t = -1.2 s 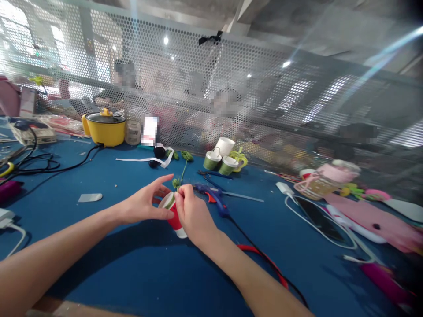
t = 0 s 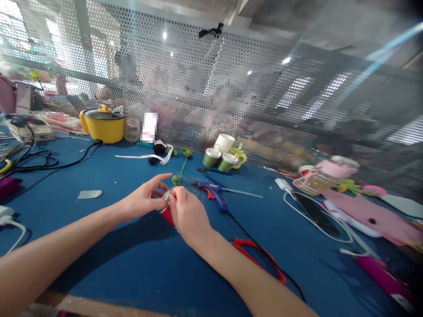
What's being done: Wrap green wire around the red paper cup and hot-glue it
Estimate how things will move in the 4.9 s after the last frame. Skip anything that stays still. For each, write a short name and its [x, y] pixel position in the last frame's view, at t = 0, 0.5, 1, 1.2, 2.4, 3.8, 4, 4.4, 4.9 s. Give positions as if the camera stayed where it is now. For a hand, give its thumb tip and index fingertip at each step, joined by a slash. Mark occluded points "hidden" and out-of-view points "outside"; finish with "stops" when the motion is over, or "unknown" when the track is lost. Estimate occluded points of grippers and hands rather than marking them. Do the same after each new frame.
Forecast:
red paper cup: [167, 214] [169, 214] [182, 220] [184, 222] [183, 232] [180, 228] [179, 224] [173, 211] [172, 212]
green wire strand: [174, 185] [175, 184] [176, 189] [175, 183] [169, 198] [166, 195] [165, 193] [161, 184] [161, 185]
blue hot glue gun: [212, 188] [212, 188] [212, 188] [212, 188] [212, 188] [212, 187] [213, 179] [211, 190] [206, 207]
left hand: [167, 203]/[173, 177] [169, 205]/[174, 178] [172, 213]/[176, 172] [173, 215]/[179, 172] [172, 225]/[183, 194] [168, 219]/[181, 191] [167, 217]/[179, 189] [164, 205]/[172, 182] [165, 204]/[172, 180]
right hand: [172, 194]/[169, 200] [173, 193]/[171, 199] [176, 168]/[179, 166] [175, 156]/[175, 151] [209, 190]/[214, 190] [216, 197]/[215, 194] [216, 193]/[215, 192] [203, 204]/[201, 209] [198, 215]/[197, 223]

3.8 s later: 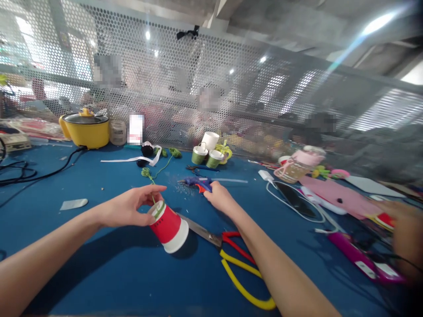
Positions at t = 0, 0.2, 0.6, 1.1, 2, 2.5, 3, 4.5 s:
red paper cup: [169, 227] [167, 223] [162, 211] [161, 212] stops
green wire strand: [153, 195] [152, 194] [148, 185] [148, 186] stops
blue hot glue gun: [200, 183] [200, 176] [196, 187] [192, 203] [190, 207] [192, 202] [190, 208] [187, 207]
left hand: [156, 220]/[169, 190] [155, 218]/[167, 188] [152, 206]/[160, 182] [153, 205]/[159, 180] [151, 207]/[160, 180] stops
right hand: [204, 193]/[204, 190] [204, 189]/[203, 188] [189, 201]/[188, 206] [185, 212]/[184, 221] [186, 212]/[181, 214] [188, 209]/[182, 209] [186, 213]/[182, 216] [184, 213]/[179, 217]

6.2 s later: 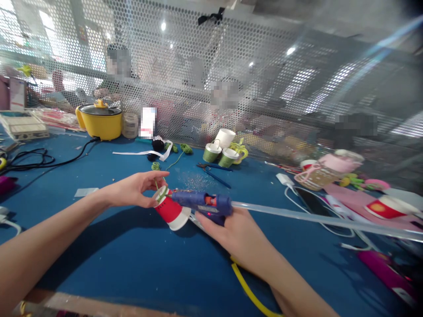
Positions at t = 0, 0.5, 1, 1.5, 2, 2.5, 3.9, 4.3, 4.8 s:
red paper cup: [171, 210] [172, 208] [168, 202] [170, 212] [172, 209] [175, 214] [173, 210] [172, 201] [170, 199]
green wire strand: [157, 184] [157, 184] [154, 180] [157, 193] [166, 185] [173, 184] [166, 178] stops
blue hot glue gun: [204, 203] [205, 191] [207, 179] [202, 182] stops
left hand: [160, 204]/[172, 175] [158, 204]/[171, 174] [156, 199]/[166, 166] [158, 203]/[171, 169] [157, 204]/[169, 160] [158, 210]/[174, 164] [156, 208]/[173, 162] [159, 192]/[167, 173] [162, 196]/[168, 178]
right hand: [196, 210]/[192, 213] [198, 202]/[205, 213] [203, 180]/[210, 189] [154, 183]/[156, 190] [170, 179]/[175, 179] [176, 179]/[175, 174] [168, 188]/[163, 189] [161, 196]/[166, 182] [156, 202]/[164, 182]

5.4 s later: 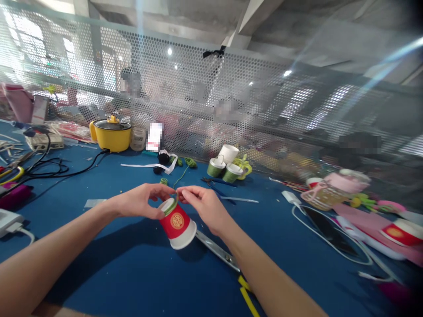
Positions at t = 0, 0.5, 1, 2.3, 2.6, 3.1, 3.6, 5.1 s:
red paper cup: [177, 224] [181, 239] [183, 228] [175, 221] stops
green wire strand: [176, 195] [168, 192] [166, 193] stops
blue hot glue gun: [211, 199] [211, 199] hidden [210, 224] [209, 225] [211, 223] [208, 225] [211, 219]
left hand: [165, 216]/[176, 195] [168, 231]/[182, 206] [170, 219]/[175, 171] [166, 214]/[170, 171] [166, 214]/[170, 171] [165, 214]/[170, 170] [165, 215]/[171, 171] [162, 216]/[172, 171]
right hand: [182, 191]/[176, 193] [169, 166]/[165, 170] unknown

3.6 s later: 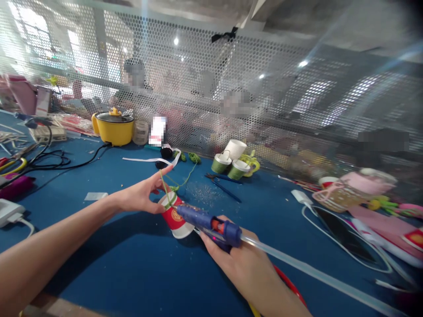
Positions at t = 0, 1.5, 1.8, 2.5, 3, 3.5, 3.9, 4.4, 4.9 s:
blue hot glue gun: [211, 224] [214, 217] [213, 211] [209, 222] [214, 215] [212, 209] [209, 220] [213, 210] [217, 202]
right hand: [208, 227]/[204, 235] [213, 221]/[205, 225] [214, 219]/[204, 221] [205, 227]/[202, 232] [210, 224]/[204, 225] [209, 219]/[202, 220] [205, 225]/[200, 225] [209, 218]/[200, 219] unknown

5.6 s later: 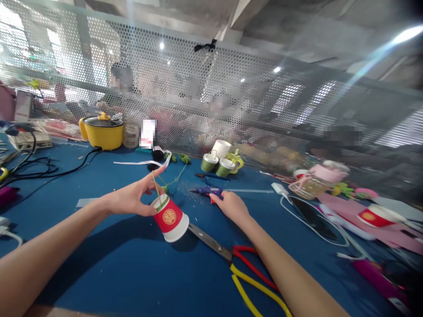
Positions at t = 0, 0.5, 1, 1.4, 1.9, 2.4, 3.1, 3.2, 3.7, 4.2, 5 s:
red paper cup: [171, 218] [172, 226] [175, 223] [177, 224] [176, 226] [177, 227] [169, 225] [169, 225] [173, 226] [177, 234] [178, 237]
green wire strand: [157, 187] [159, 187] [176, 183] [175, 185] [174, 186] [174, 186] [170, 187] [169, 187] [174, 189] [174, 176] [173, 195]
left hand: [157, 212]/[165, 166] [159, 219]/[169, 173] [160, 217]/[169, 171] [161, 219]/[170, 170] [160, 221]/[171, 171] [161, 223]/[173, 174] [168, 213]/[171, 177] [167, 211]/[171, 177] [163, 217]/[171, 175] [166, 227]/[175, 179] [166, 232]/[182, 195]
right hand: [210, 193]/[220, 200] [155, 193]/[158, 201] [175, 189]/[182, 195] [174, 191]/[180, 198] [173, 193]/[178, 201] [173, 193]/[177, 202] [169, 198]/[173, 206] [168, 198]/[172, 206] [172, 182]/[174, 189] [171, 141]/[171, 143] [188, 160]/[189, 164]

